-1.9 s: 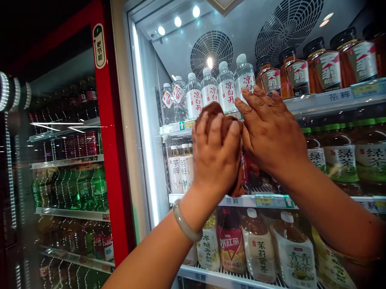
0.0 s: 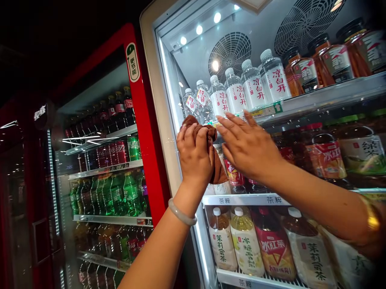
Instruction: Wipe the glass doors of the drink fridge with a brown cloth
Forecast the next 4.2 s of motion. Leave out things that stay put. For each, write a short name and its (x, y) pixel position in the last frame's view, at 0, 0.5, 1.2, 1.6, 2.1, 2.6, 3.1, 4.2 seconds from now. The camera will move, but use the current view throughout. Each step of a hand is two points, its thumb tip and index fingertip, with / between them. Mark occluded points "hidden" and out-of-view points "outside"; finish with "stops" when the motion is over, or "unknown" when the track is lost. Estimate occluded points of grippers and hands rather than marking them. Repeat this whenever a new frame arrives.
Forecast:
brown cloth: (208, 150) (197, 151) (197, 110) (214, 90) (255, 58) (309, 33) (331, 25) outside
left hand: (207, 141)/(208, 129) (198, 133)/(194, 115) (187, 95)/(184, 80) (196, 102)/(190, 86) (227, 72)/(221, 47) (257, 66)/(254, 36) (286, 58)/(276, 30) (385, 19)/outside
right hand: (224, 143)/(215, 126) (201, 153)/(191, 122) (200, 112)/(195, 102) (210, 96)/(198, 85) (247, 65)/(242, 56) (293, 48)/(288, 32) (317, 40)/(313, 26) outside

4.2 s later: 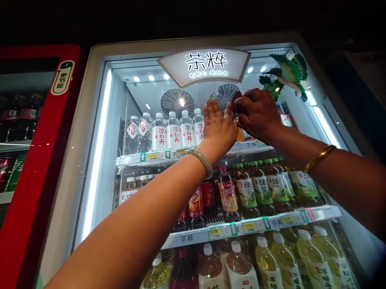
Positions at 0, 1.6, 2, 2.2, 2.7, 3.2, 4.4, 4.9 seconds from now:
brown cloth: (241, 108) (316, 124) (328, 126) (304, 127) (323, 136) (326, 142) (308, 147) (286, 156)
left hand: (233, 121)/(228, 103) (304, 128)/(308, 107) (296, 129)/(295, 108) (295, 127)/(293, 108) (313, 147)/(316, 124) (315, 153)/(313, 134) (309, 178)/(298, 156) (272, 178)/(263, 154)
right hand: (241, 111)/(235, 106) (307, 121)/(302, 114) (325, 123)/(312, 114) (299, 134)/(292, 125) (315, 142)/(307, 134) (324, 153)/(318, 141) (306, 155)/(299, 145) (278, 168)/(272, 153)

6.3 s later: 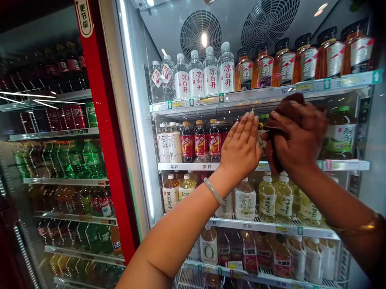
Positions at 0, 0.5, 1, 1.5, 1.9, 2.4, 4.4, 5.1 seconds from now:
brown cloth: (285, 124) (243, 125) (205, 131) (156, 151) (117, 107) (111, 90) (113, 194) outside
white-framed glass fridge door: (241, 157) (241, 157) (241, 157) (241, 157) (241, 157) (241, 157) (237, 183) (237, 280)
left hand: (254, 142)/(257, 120) (225, 148)/(226, 125) (194, 157)/(188, 132) (153, 168)/(146, 145) (113, 109)/(108, 91) (116, 114)/(109, 97) (112, 213)/(122, 190) outside
right hand: (275, 132)/(271, 116) (239, 135)/(232, 120) (203, 148)/(195, 136) (156, 171)/(137, 157) (115, 121)/(100, 117) (106, 97)/(111, 93) (107, 211)/(101, 200) outside

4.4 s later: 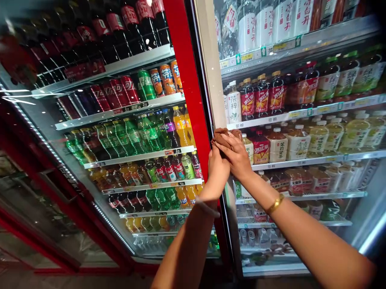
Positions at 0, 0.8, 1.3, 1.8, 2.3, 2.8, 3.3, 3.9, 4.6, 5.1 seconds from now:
brown cloth: (224, 141) (271, 189) hidden hidden hidden hidden hidden hidden hidden hidden
white-framed glass fridge door: (296, 128) (357, 167) outside hidden hidden hidden hidden hidden hidden hidden
left hand: (222, 158)/(219, 142) (243, 199)/(238, 162) unknown
right hand: (222, 155)/(216, 147) (264, 212)/(255, 192) unknown

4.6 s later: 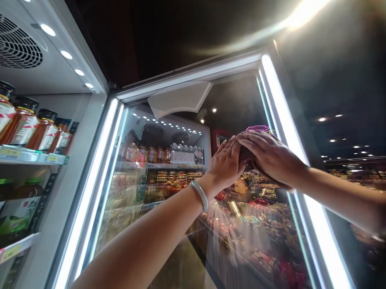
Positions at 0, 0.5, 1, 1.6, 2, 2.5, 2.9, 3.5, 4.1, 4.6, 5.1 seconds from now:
brown cloth: (253, 153) (249, 133) (248, 110) (213, 132) (206, 138) (193, 141) (183, 146) (172, 153) (164, 158) (154, 165) (148, 160)
left hand: (246, 158)/(242, 139) (235, 127)/(233, 113) (220, 121)/(221, 107) (197, 133)/(198, 119) (189, 140)/(191, 127) (178, 150)/(182, 137) (169, 154)/(172, 141) (160, 158)/(164, 145) (149, 164)/(153, 150) (143, 171)/(144, 157) (131, 183)/(138, 169)
right hand: (248, 151)/(236, 136) (243, 129)/(233, 120) (236, 113)/(232, 106) (203, 132)/(200, 125) (196, 135)/(196, 129) (182, 143)/(183, 135) (173, 147)/(173, 140) (163, 158)/(159, 152) (155, 165)/(153, 155) (147, 171)/(143, 161) (140, 167)/(139, 159)

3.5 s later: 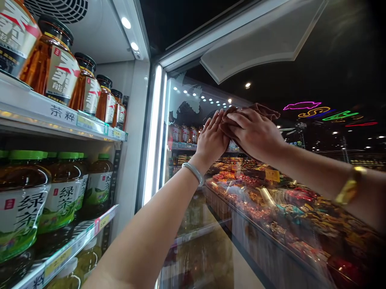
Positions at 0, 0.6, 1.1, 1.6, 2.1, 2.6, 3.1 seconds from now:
brown cloth: (249, 122) (234, 130) (217, 140) (211, 133) (206, 136) (193, 147) (195, 158)
left hand: (225, 132)/(227, 115) (209, 138)/(212, 123) (200, 147)/(200, 131) (189, 161)/(193, 146) (189, 162)/(190, 147) (180, 163)/(171, 147) (180, 166)/(172, 149)
right hand: (236, 130)/(225, 123) (223, 139)/(217, 128) (210, 147)/(202, 136) (203, 142)/(197, 133) (197, 144)/(192, 137) (184, 157)/(178, 152) (183, 166)/(178, 161)

